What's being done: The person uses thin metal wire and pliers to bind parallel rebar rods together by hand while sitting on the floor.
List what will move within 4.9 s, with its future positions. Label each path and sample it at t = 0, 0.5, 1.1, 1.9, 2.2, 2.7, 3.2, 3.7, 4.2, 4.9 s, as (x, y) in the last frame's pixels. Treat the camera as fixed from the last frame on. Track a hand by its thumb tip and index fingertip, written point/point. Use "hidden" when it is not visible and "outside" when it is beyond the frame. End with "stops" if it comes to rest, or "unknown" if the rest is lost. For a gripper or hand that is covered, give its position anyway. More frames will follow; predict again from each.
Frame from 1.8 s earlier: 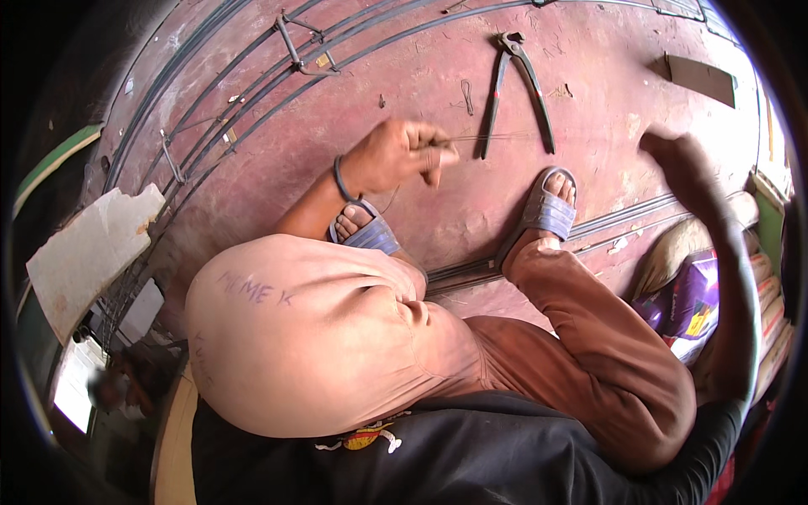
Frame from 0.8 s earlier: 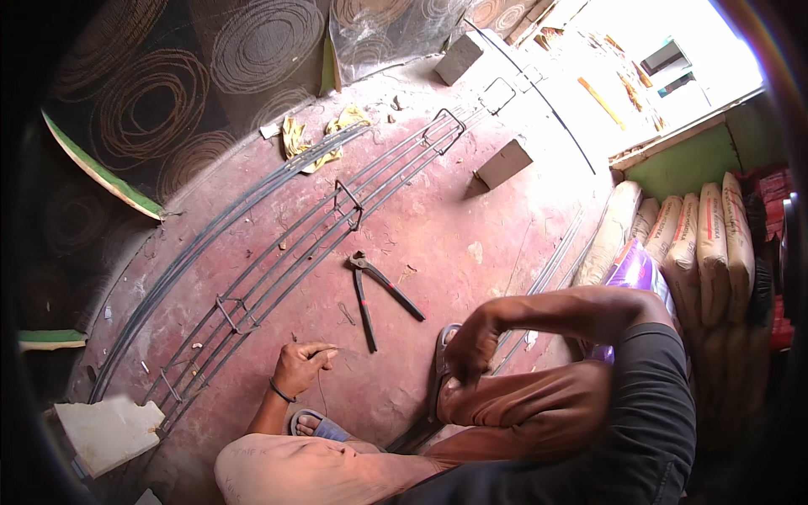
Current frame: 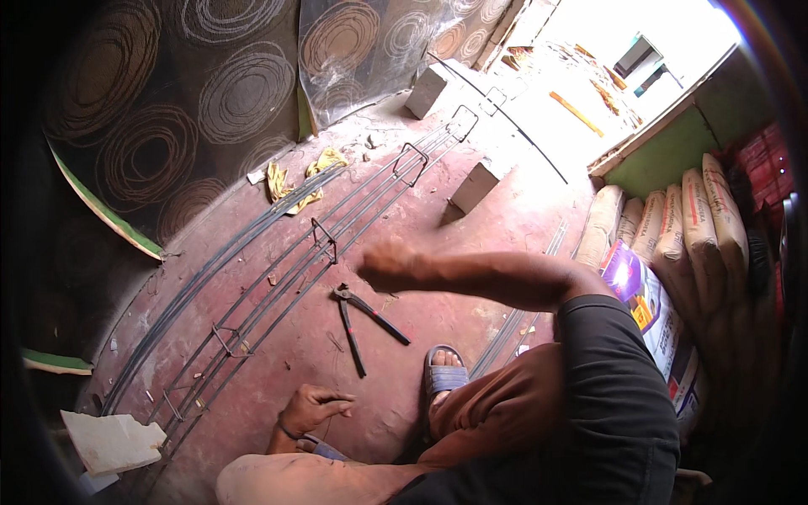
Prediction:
thin metal tie wire: (352, 403) (343, 385) (317, 376) (328, 313) (347, 321) (361, 308) (360, 320) (365, 324) (343, 340) (333, 343)
left hand: (347, 405)/(350, 404) (340, 396)/(345, 389) (315, 385)/(323, 386) (333, 320)/(331, 328) (345, 324)/(344, 326) (352, 330)/(354, 329) (357, 356)/(351, 361) (354, 358)/(356, 356) (339, 339)/(342, 332) (335, 366)/(331, 367)
right hand: (373, 277)/(379, 274) (375, 253)/(376, 252) (419, 293)/(416, 291) (374, 209)/(369, 196) (420, 269)/(423, 271) (404, 235)/(402, 238) (389, 198)/(384, 202) (397, 221)/(383, 219) (481, 325)/(459, 338) (402, 225)/(403, 212)

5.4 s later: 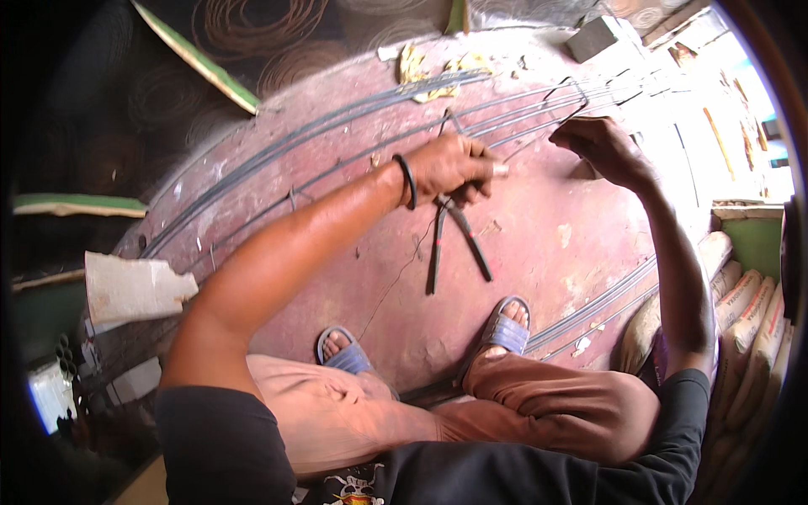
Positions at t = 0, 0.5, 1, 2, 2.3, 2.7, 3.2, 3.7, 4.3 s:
thin metal tie wire: (505, 162) (567, 131) (614, 73) outside (628, 28) outside (599, 36) (636, 62) (515, 95)
left hand: (505, 170)/(499, 180) (566, 145)/(563, 161) (607, 81)/(613, 111) (603, 11)/(625, 55) (614, 12)/(621, 30) outside (602, 10)/(589, 37) (620, 87)/(617, 99) (520, 82)/(516, 99)
right hand: (565, 139)/(562, 138) (658, 95)/(654, 95) (688, 55)/(681, 52) unknown

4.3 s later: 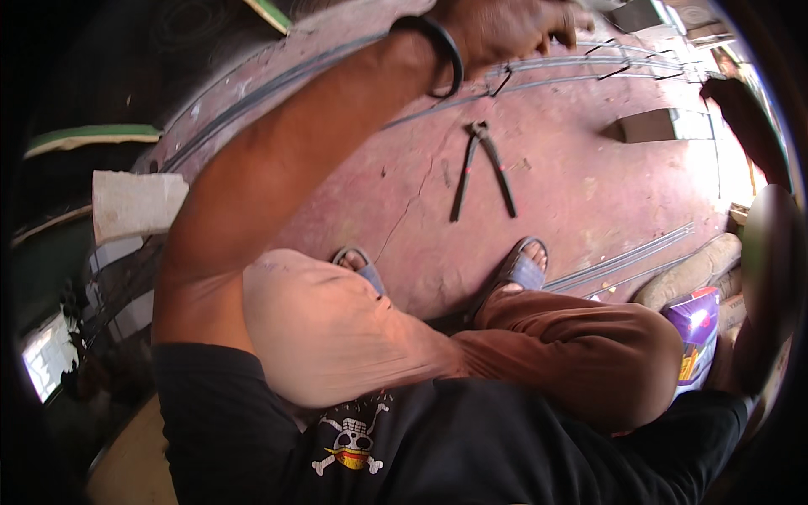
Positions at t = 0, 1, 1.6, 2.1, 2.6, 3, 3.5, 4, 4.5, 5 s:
thin metal tie wire: (581, 28) (604, 125) (616, 78) (563, 53) (526, 88) (551, 93) (568, 110) (469, 126) (516, 114) (540, 115)
left hand: (587, 17)/(580, 32) (594, 130)/(581, 143) (622, 70)/(606, 72) (568, 54)/(563, 84) (525, 85)/(513, 88) (557, 96)/(544, 101) (570, 120)/(554, 138) (465, 125)/(456, 136) (518, 117)/(514, 122) (536, 120)/(523, 128)
right hand: (674, 85)/(670, 64) (691, 72)/(676, 56) (638, 95)/(630, 89) (604, 42)/(571, 36) (547, 93)/(538, 85) (556, 104)/(552, 108) (603, 96)/(585, 93) (488, 128)/(482, 126) (528, 109)/(520, 125) (601, 74)/(583, 69)

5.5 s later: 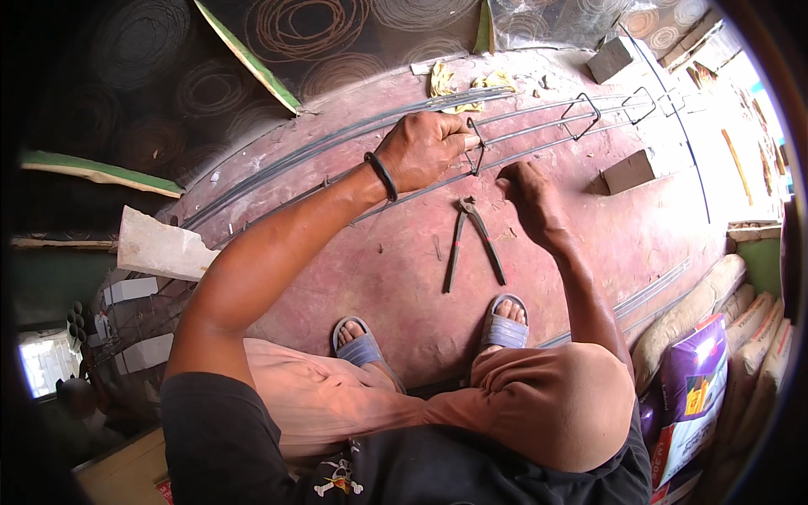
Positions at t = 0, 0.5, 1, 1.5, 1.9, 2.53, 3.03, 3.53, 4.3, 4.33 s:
thin metal tie wire: (481, 143) (491, 156) (484, 171) (486, 165) (524, 193) (489, 180) (446, 218) (476, 227) (507, 39) (500, 34)
left hand: (476, 143)/(472, 147) (486, 174)/(478, 184) (481, 167)/(477, 175) (469, 161)/(470, 174) (496, 203)/(491, 213) (478, 164)/(469, 160) (417, 210)/(422, 207) (444, 207)/(437, 212) (493, 69)/(488, 75) (488, 66)/(483, 72)
right hand: (502, 185)/(499, 176) (521, 127)/(497, 126) (526, 149)/(515, 144) (550, 150)/(529, 151) (599, 151)/(575, 145) (507, 206)/(496, 204) (482, 241)/(451, 258) (495, 257)/(486, 266) (566, 36)/(541, 24) (555, 31)/(529, 20)

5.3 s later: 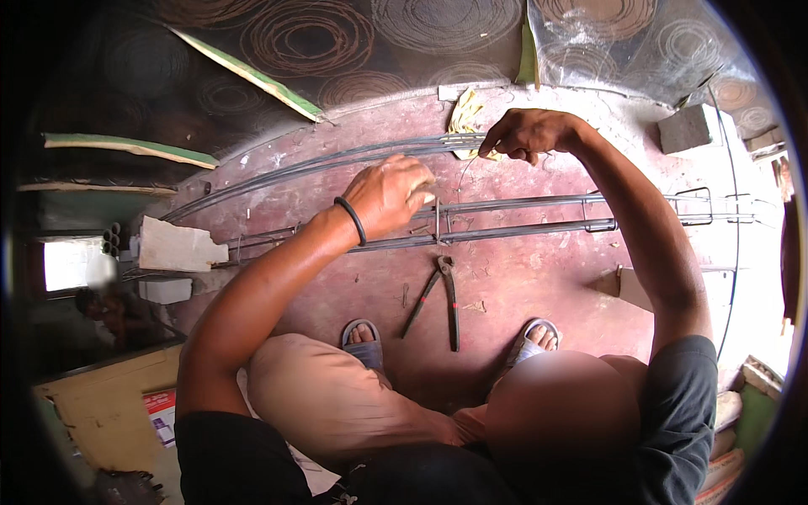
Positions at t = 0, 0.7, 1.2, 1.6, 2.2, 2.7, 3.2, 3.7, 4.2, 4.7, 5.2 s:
thin metal tie wire: (465, 172) (444, 203) (445, 207) (422, 190) (409, 204) (412, 213) (415, 216) (421, 208) (422, 204) (423, 203) (431, 208)
left hand: (426, 196)/(428, 180) (437, 225)/(440, 215) (449, 240)/(453, 227) (444, 192)/(440, 201) (432, 169)/(429, 181) (433, 193)/(430, 196) (437, 220)/(441, 221) (435, 223)/(439, 212) (430, 215)/(437, 207) (436, 199)/(434, 192) (432, 216)/(433, 206)
right hand: (507, 152)/(488, 154) (476, 176)/(465, 186) (481, 186)/(470, 191) (458, 179)/(455, 180) (446, 193)/(446, 192) (440, 202)/(442, 199) (442, 197)/(444, 201) (452, 193)/(449, 198) (455, 188)/(452, 183) (462, 186)/(458, 181) (465, 202)/(464, 195)

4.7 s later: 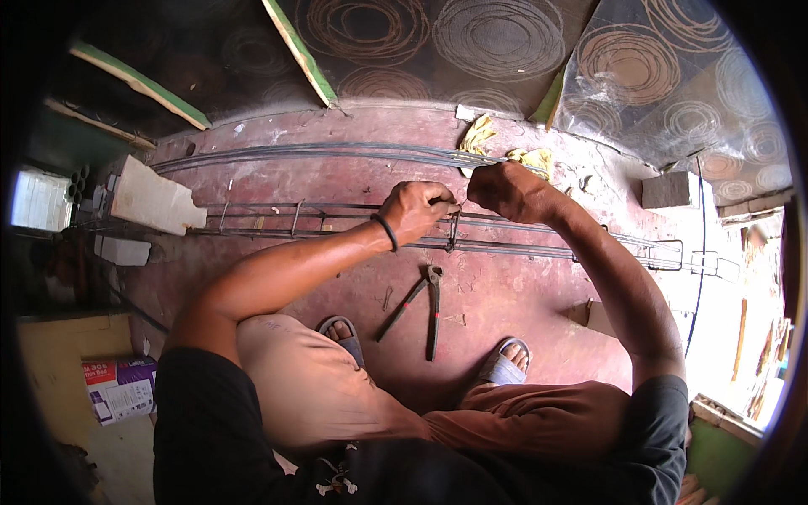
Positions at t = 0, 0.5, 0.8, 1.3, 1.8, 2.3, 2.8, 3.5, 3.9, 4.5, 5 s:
black pincer pliers with red marks: (423, 304) (423, 304) (423, 304) (423, 304) (423, 304) (423, 304) (423, 304) (380, 266) (646, 78) (519, 177) (517, 171)
left hand: (453, 206)/(449, 200) (444, 221)/(444, 213) (444, 219)/(443, 215) (449, 216)/(449, 211) (453, 208)/(452, 207) (462, 209)/(456, 204) (445, 202)/(445, 191) (319, 196)/(331, 189) (636, 85)/(627, 99) (523, 192)/(519, 201) (525, 189)/(526, 191)
right hand: (482, 199)/(478, 195) (478, 215)/(477, 209) (469, 221)/(466, 217) (475, 216)/(475, 209) (463, 184)/(462, 181) (479, 205)/(486, 208) (456, 338)/(459, 330) (471, 281)/(450, 259) (615, 125)/(600, 107) (553, 155)/(523, 146) (547, 124)/(500, 137)

